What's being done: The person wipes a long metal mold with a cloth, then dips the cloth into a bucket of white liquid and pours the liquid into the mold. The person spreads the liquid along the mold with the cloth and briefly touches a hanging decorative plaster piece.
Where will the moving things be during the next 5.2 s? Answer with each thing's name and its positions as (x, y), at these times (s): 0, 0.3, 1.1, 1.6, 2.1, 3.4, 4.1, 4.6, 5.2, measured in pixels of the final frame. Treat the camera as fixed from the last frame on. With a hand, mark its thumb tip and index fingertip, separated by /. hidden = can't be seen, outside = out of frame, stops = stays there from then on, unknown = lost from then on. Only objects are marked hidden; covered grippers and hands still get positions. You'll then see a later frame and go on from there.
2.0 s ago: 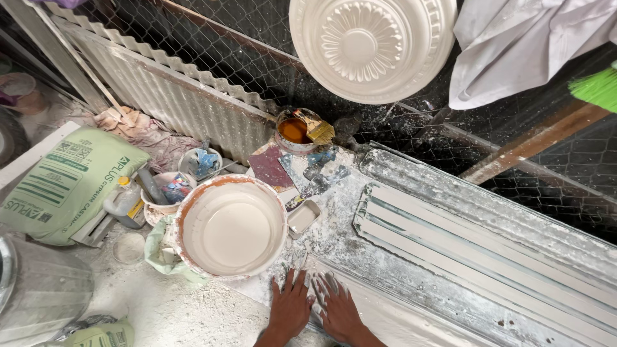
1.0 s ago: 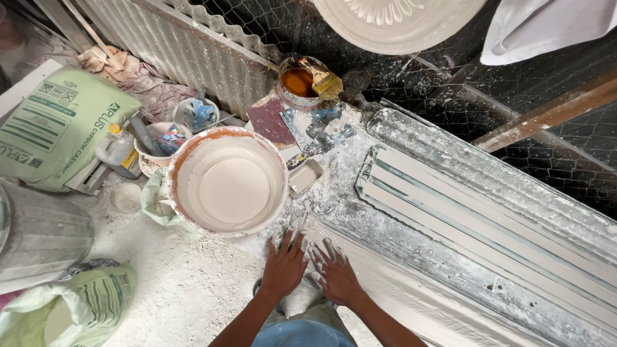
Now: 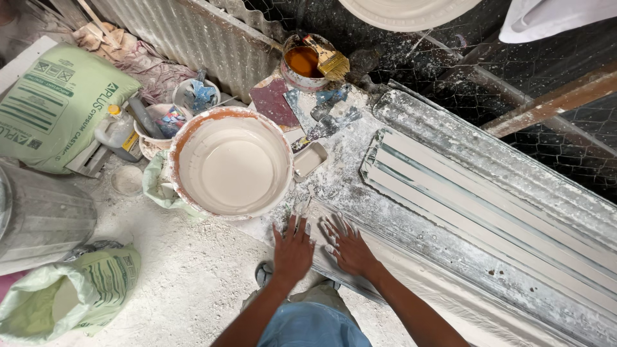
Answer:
left hand: (313, 242)/(305, 231) (326, 249)/(320, 233) (293, 263)/(287, 255) (290, 254)/(285, 244) (306, 241)/(302, 231) (312, 253)/(306, 238) (308, 249)/(302, 237) (309, 247)/(303, 243) (311, 245)/(306, 238)
right hand: (330, 251)/(326, 225) (353, 267)/(349, 240) (310, 251)/(306, 230) (297, 244)/(304, 224) (314, 233)/(312, 211) (365, 282)/(374, 259) (329, 227)/(331, 204) (307, 213)/(302, 189) (319, 218)/(311, 195)

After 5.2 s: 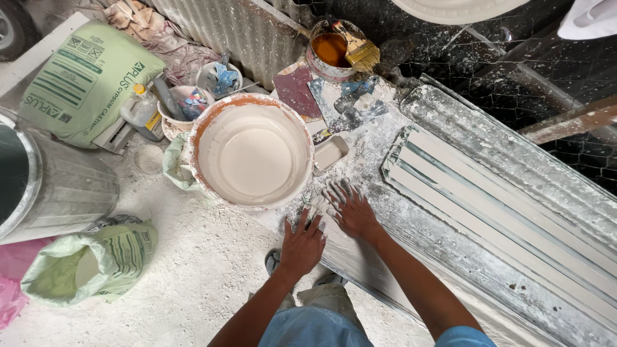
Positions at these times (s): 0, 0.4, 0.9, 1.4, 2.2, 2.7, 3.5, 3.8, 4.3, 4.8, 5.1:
left hand: (323, 240)/(318, 232) (324, 242)/(318, 234) (324, 240)/(318, 233) (323, 241)/(317, 235) (323, 240)/(318, 234) (325, 241)/(320, 231) (292, 262)/(293, 245) (304, 265)/(292, 253) (333, 268)/(325, 256) (321, 242)/(313, 229) (363, 267)/(355, 245)
right hand: (333, 213)/(326, 189) (342, 222)/(336, 202) (336, 224)/(328, 204) (334, 226)/(326, 205) (341, 220)/(335, 202) (342, 230)/(336, 211) (347, 261)/(348, 233) (348, 272)/(350, 244) (335, 267)/(331, 246) (372, 258)/(371, 249) (404, 271)/(402, 258)

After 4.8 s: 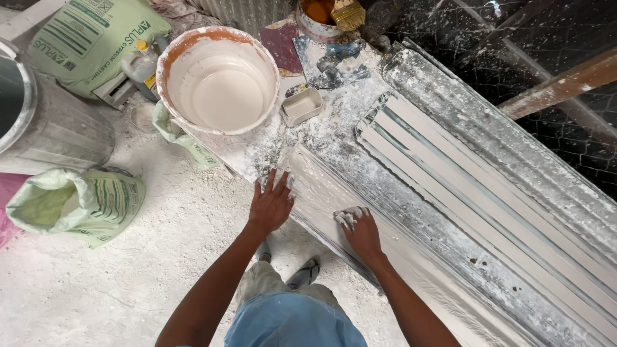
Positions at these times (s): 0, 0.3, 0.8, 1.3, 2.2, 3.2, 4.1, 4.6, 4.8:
left hand: (292, 198)/(287, 187) (330, 226)/(325, 206) (367, 258)/(363, 241) (351, 236)/(347, 216) (168, 104)/(164, 97) (205, 79)/(198, 75) stops
right hand: (342, 223)/(343, 215) (372, 238)/(373, 227) (390, 273)/(401, 259) (376, 263)/(383, 239) (296, 126)/(301, 113) (253, 134)/(258, 132) (254, 121)/(266, 114) (256, 141)/(266, 142) (255, 122)/(261, 125)

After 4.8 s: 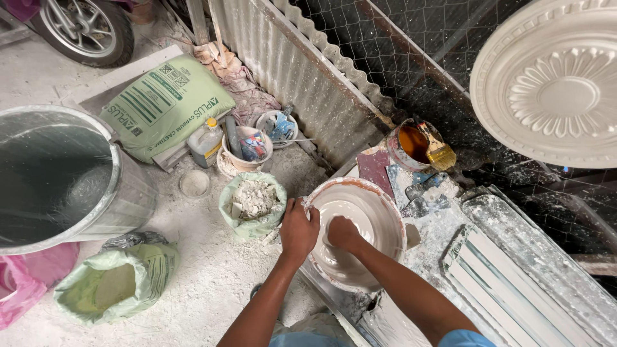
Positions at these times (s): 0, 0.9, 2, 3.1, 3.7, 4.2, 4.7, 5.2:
left hand: (311, 208)/(300, 199) (312, 208)/(300, 200) (313, 212)/(300, 203) (312, 214)/(300, 206) (314, 216)/(306, 213) (316, 220)/(306, 210) (315, 216)/(307, 208) (312, 214)/(301, 205)
right hand: (331, 232)/(334, 234) (336, 253)/(337, 253) (323, 253)/(324, 254) (320, 255)/(326, 258) (318, 257)/(326, 260) (349, 222)/(359, 225) (319, 244)/(319, 257) (362, 215)/(363, 223)

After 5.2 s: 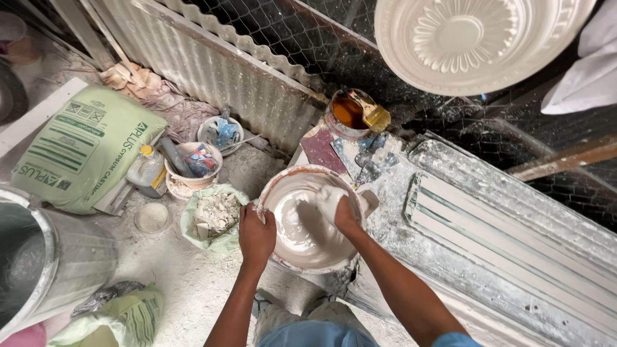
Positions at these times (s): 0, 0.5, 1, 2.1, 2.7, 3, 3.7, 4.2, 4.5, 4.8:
orange plaster-coated bucket: (310, 219) (300, 218) (290, 222) (315, 233) (316, 231) (318, 232) (318, 231) (321, 233) (326, 234) (330, 234)
left hand: (267, 211)/(255, 205) (258, 210)/(234, 205) (246, 217)/(231, 231) (291, 242)/(288, 242) (293, 241)/(292, 256) (299, 242)/(298, 253) (296, 242)/(295, 255) (300, 244)/(300, 257) (306, 246)/(305, 259) (313, 249)/(312, 266)
right hand: (317, 196)/(321, 202) (350, 214)/(354, 219) (336, 214)/(336, 218) (343, 218)/(341, 221) (344, 216)/(341, 220) (345, 216)/(342, 219) (345, 218)/(343, 223) (348, 219)/(347, 223) (351, 219)/(348, 224) (356, 221)/(353, 224)

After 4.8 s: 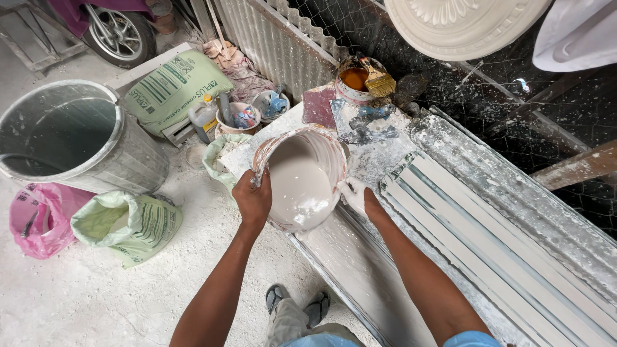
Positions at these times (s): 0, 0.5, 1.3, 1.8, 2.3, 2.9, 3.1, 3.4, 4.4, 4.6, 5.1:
orange plaster-coated bucket: (300, 177) (310, 188) (350, 216) (385, 251) (440, 307) outside outside outside outside outside outside
left hand: (266, 170)/(261, 184) (276, 180)/(272, 193) (321, 212)/(314, 224) (365, 251)/(357, 260) (427, 317)/(418, 331) outside outside outside outside outside outside
right hand: (340, 185)/(338, 190) (351, 192)/(348, 198) (388, 221)/(386, 226) (419, 256)/(417, 261) (467, 304)/(461, 306) outside outside outside outside outside outside

